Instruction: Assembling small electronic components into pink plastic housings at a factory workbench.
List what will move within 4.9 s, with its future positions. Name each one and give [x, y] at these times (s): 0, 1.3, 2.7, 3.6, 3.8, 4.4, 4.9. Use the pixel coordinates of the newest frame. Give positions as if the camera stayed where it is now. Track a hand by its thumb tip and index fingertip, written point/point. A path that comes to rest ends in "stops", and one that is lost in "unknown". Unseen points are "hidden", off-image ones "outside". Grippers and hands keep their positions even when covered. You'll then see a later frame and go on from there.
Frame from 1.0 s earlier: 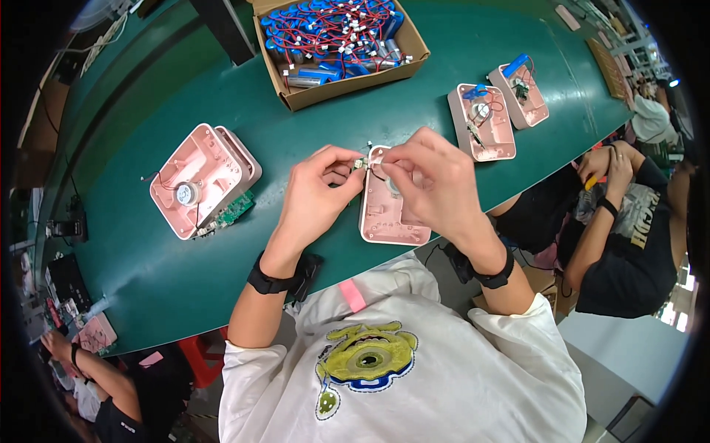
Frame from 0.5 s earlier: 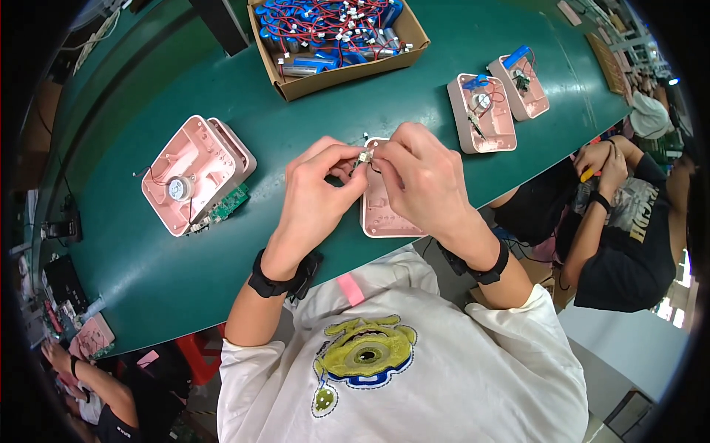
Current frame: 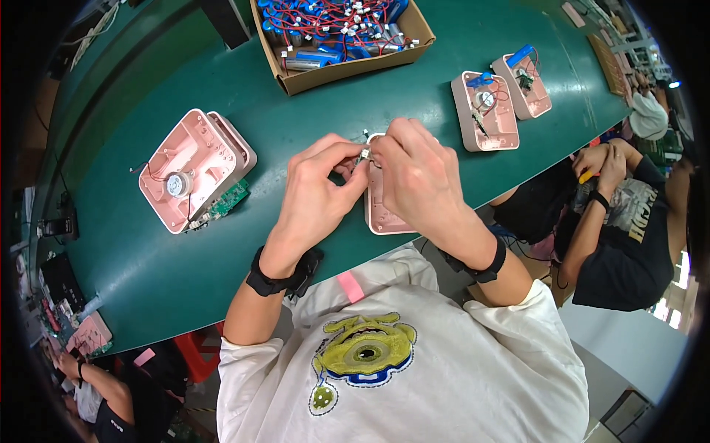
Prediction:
small green circuit board: [359, 158] [378, 139] [378, 145] [493, 164] [471, 160] [374, 148] [368, 151]
left hand: [363, 165]/[364, 149] [382, 152]/[383, 141] [389, 149]/[389, 136] [487, 166]/[475, 154] [476, 168]/[468, 151] [384, 155]/[383, 142] [375, 158]/[377, 142]
right hand: [380, 156]/[381, 149] outside [462, 59]/[439, 47] [573, 156]/[564, 148] [529, 186]/[522, 178] [412, 150]/[421, 142] [403, 158]/[406, 145]

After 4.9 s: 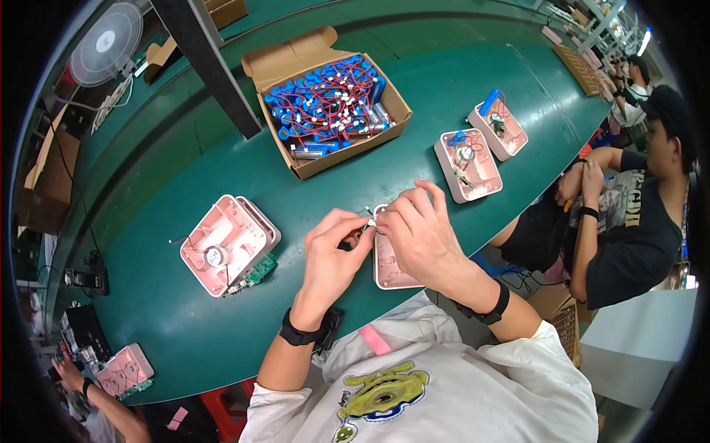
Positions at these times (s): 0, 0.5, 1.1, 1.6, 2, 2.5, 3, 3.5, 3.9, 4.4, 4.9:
pink plastic housing with speaker: [395, 255] [395, 255] [405, 238] [441, 174] [479, 141] [485, 139] stops
pink plastic housing with speaker: [224, 245] [224, 245] [224, 245] [224, 245] [223, 256] [261, 283] [409, 292] [414, 281] stops
blue battery with wire lead: hidden hidden [421, 206] [436, 160] [465, 122] [469, 118] stops
small green circuit board: [365, 226] [360, 232] [397, 244] [432, 211] [460, 183] [491, 150] stops
small green circuit board: hidden hidden hidden hidden hidden hidden hidden [352, 256] [354, 257] [368, 256] [373, 256]
pink housing with speaker and battery: [468, 165] [468, 165] [468, 165] [485, 150] [509, 117] stops
left hand: [368, 232]/[368, 219] [363, 237]/[361, 225] [401, 248]/[398, 228] [274, 285]/[263, 265] [237, 307]/[225, 295] [272, 344]/[277, 331] [367, 315]/[383, 304] [355, 266]/[350, 246] [363, 259]/[357, 248] [374, 264]/[370, 246] [377, 265]/[375, 248]
right hand: [386, 229]/[386, 220] [375, 230]/[373, 221] [396, 291]/[417, 222] [450, 212]/[452, 168] [479, 173]/[478, 127] [447, 255]/[442, 225] [415, 233]/[400, 233] [419, 226]/[406, 226] [412, 231]/[404, 235] [389, 253]/[390, 249] [393, 251]/[393, 251]

